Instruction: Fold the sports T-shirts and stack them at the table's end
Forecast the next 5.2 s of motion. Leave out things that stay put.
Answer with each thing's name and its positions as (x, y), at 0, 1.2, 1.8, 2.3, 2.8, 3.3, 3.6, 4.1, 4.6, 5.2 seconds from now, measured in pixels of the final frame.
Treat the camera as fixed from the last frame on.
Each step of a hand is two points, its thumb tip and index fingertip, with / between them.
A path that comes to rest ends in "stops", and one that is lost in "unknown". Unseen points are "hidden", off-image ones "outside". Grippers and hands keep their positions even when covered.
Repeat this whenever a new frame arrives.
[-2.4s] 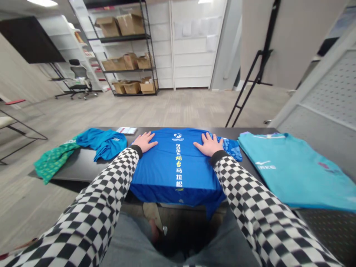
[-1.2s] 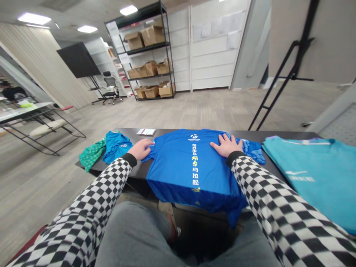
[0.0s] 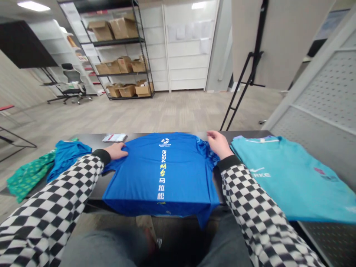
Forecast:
left hand: (130, 152)/(128, 145) (165, 140)/(161, 133) (212, 149)/(209, 140) (215, 156)/(213, 145) (215, 156)/(213, 144) (216, 157)/(212, 143) (217, 156)/(213, 142) (216, 155)/(213, 142) (214, 152)/(214, 142) (203, 140)/(206, 137)
right hand: (209, 136)/(206, 132) (224, 138)/(220, 137) (223, 144)/(220, 144) (221, 146)/(221, 148) (229, 137)/(230, 131) (221, 142)/(220, 138) (225, 141)/(222, 138) (225, 144)/(221, 142) (223, 144)/(219, 142) (212, 142)/(208, 140)

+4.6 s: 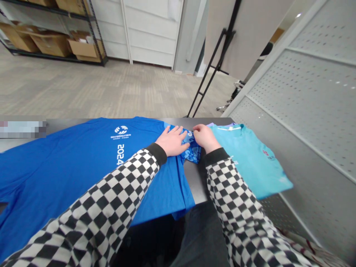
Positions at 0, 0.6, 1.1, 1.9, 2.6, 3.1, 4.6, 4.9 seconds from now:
royal blue 2024 marathon T-shirt: (119, 171) (121, 172) (120, 169) (120, 170) (121, 172) (118, 169) (125, 178) (125, 179)
left hand: (189, 143)/(187, 130) (177, 130)/(179, 124) (157, 128)/(155, 120) (165, 137)/(165, 124) (171, 134)/(169, 122) (171, 136)/(170, 125) (179, 212)/(195, 197) (182, 217)/(196, 202)
right hand: (196, 132)/(191, 130) (186, 131)/(181, 128) (185, 130)/(180, 130) (184, 130)/(180, 131) (183, 130)/(180, 129) stops

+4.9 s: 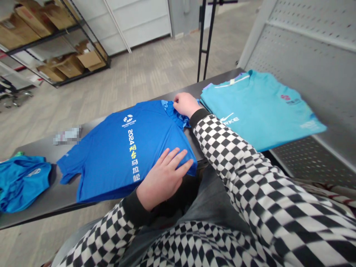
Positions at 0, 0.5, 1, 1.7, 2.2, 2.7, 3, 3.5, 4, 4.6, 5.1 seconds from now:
left hand: (180, 173)/(192, 162) (186, 173)/(191, 153) (89, 157)/(84, 149) (112, 131)/(106, 124) (116, 126)/(110, 120) (159, 111)/(157, 102) (161, 112)/(157, 102) (162, 113)/(156, 102) (161, 112)/(156, 102) (161, 112)/(156, 102) (161, 110)/(161, 99)
right hand: (175, 102)/(174, 104) (175, 103)/(174, 104) (174, 103)/(174, 104) (168, 106)/(167, 100) (165, 112)/(170, 101) (172, 108)/(171, 104) (170, 109)/(175, 100) (168, 111)/(176, 100) (186, 76)/(186, 79) (179, 85)/(174, 87) (177, 88)/(175, 90)

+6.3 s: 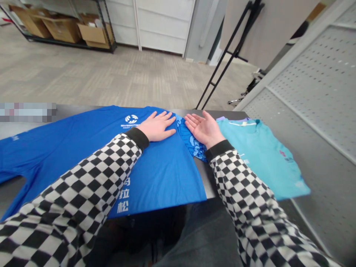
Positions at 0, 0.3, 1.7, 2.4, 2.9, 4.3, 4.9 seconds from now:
royal blue 2024 marathon T-shirt: (127, 157) (127, 157) (126, 170) (119, 171) (115, 175) (109, 181) (106, 186)
left hand: (175, 131)/(176, 118) (176, 132)/(175, 118) outside outside outside outside outside
right hand: (204, 111)/(195, 111) (203, 111)/(192, 112) (226, 197)/(215, 200) (107, 222)/(115, 207) (112, 217)/(118, 205) (111, 219)/(116, 207) (109, 225)/(114, 212)

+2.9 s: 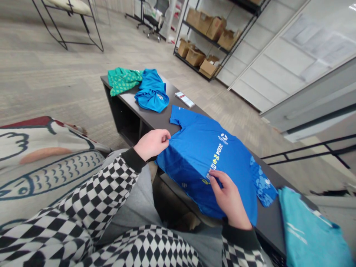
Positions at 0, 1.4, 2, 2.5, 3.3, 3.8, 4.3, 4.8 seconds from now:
left hand: (166, 142)/(169, 141) (170, 138)/(168, 139) (169, 139)/(165, 140) (185, 142)/(188, 145) (180, 138)/(185, 138) (187, 161)/(191, 158) (184, 164)/(189, 157) (184, 165)/(189, 157)
right hand: (211, 177)/(209, 174) (211, 177)/(209, 174) (211, 179)/(208, 175) (270, 204)/(262, 196) (270, 210)/(261, 201) (262, 216)/(260, 214) (255, 207)/(258, 212) (257, 212)/(259, 205)

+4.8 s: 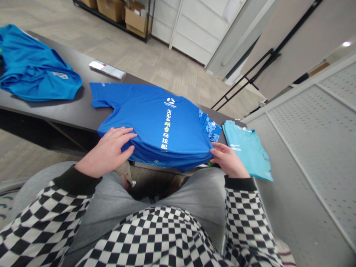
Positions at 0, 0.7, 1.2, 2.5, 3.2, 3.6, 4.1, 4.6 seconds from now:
left hand: (134, 147)/(139, 136) (133, 147)/(139, 135) (133, 147)/(139, 135) (133, 147)/(138, 135) (132, 147)/(138, 135) (130, 141)/(135, 133) (132, 129)/(137, 120) (120, 102)/(114, 92)
right hand: (209, 150)/(211, 144) (208, 151)/(211, 152) (210, 149)/(215, 152) (211, 158)/(214, 156) (208, 155)/(212, 152) (209, 150)/(205, 148) (210, 144)/(206, 141) (205, 127)/(208, 122)

